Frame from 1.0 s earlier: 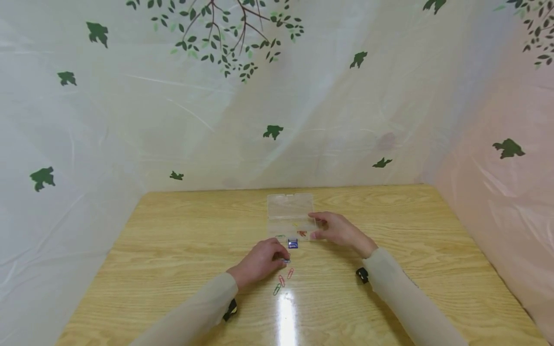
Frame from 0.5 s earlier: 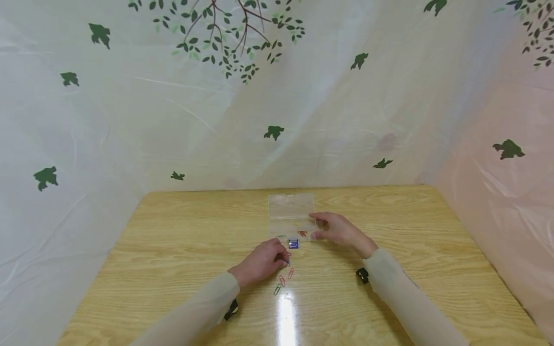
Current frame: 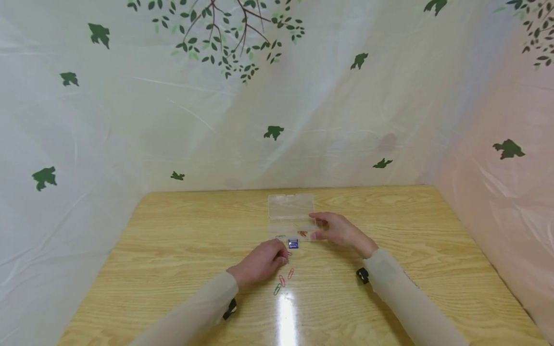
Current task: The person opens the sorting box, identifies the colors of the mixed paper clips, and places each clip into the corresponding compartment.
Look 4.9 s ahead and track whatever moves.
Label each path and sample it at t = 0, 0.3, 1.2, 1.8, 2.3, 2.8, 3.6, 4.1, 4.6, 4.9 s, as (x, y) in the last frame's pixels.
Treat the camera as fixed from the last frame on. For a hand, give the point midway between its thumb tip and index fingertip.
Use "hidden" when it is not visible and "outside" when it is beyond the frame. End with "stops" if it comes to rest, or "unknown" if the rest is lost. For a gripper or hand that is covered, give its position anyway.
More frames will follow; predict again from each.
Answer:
light blue paper clip: (287, 261) (286, 259) (284, 251) (285, 240) (287, 229) (289, 221) (289, 216) (289, 220) (288, 224) (286, 227)
left hand: (287, 261) (287, 260) (284, 252) (284, 241) (286, 231) (288, 223) (288, 216) (290, 219) (289, 220) (284, 218)

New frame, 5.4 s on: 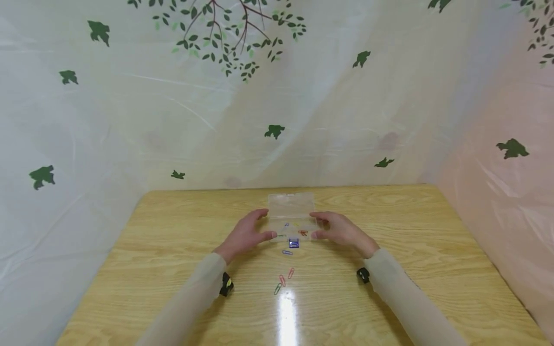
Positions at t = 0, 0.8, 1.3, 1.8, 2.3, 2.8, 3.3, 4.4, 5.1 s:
right hand: (312, 224) (312, 224) (315, 220) (304, 238) (293, 257) (288, 269) stops

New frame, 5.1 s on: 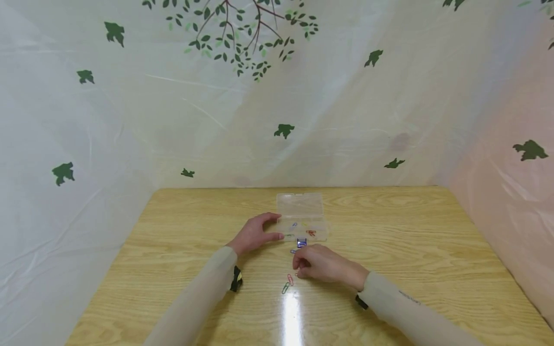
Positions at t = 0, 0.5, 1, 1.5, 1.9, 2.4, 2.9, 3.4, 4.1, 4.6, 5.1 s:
red paper clip: (298, 275) (300, 274) (300, 273) (299, 253) (300, 238) (297, 224) (291, 218) (285, 216) (281, 219) (282, 222) (283, 225)
right hand: (297, 272) (302, 274) (301, 271) (302, 254) (302, 238) (301, 224) (294, 218) (287, 216) (284, 219) (285, 220) (290, 220)

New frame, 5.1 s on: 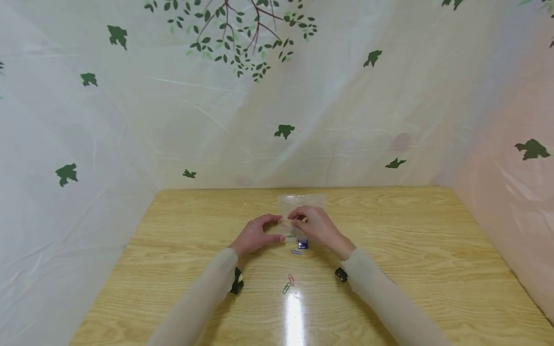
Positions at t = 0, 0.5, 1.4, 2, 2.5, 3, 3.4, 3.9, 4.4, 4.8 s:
right hand: (291, 221) (296, 235) (288, 272) (284, 282) (283, 287) (284, 289) (285, 291) (287, 290) (288, 289) (286, 282)

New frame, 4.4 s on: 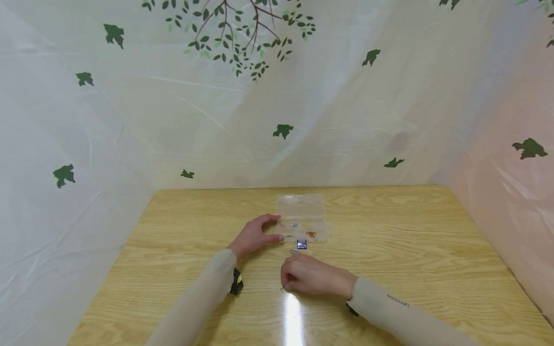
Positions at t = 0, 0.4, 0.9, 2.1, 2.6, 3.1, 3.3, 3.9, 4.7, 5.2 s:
green paper clip: (283, 287) (283, 283) (284, 273) (290, 244) (292, 234) (291, 228) (290, 227) (287, 228) (287, 230) (291, 232)
right hand: (287, 288) (285, 281) (286, 272) (294, 245) (294, 234) (292, 227) stops

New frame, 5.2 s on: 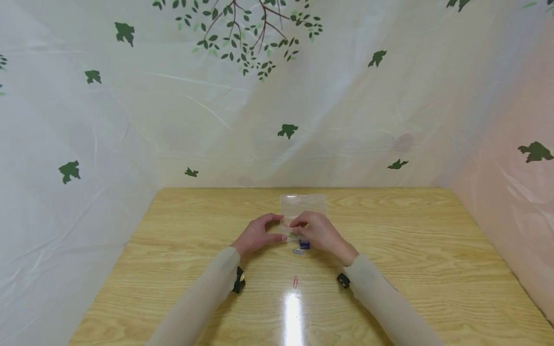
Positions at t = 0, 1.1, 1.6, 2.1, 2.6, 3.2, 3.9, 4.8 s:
dark blue paper clip: (298, 252) (298, 252) (297, 251) (301, 256) (306, 258) (306, 259) (307, 261) (310, 248)
right hand: (293, 228) (295, 247) (296, 255) (301, 258) (308, 254) (307, 258) (310, 260) (311, 248)

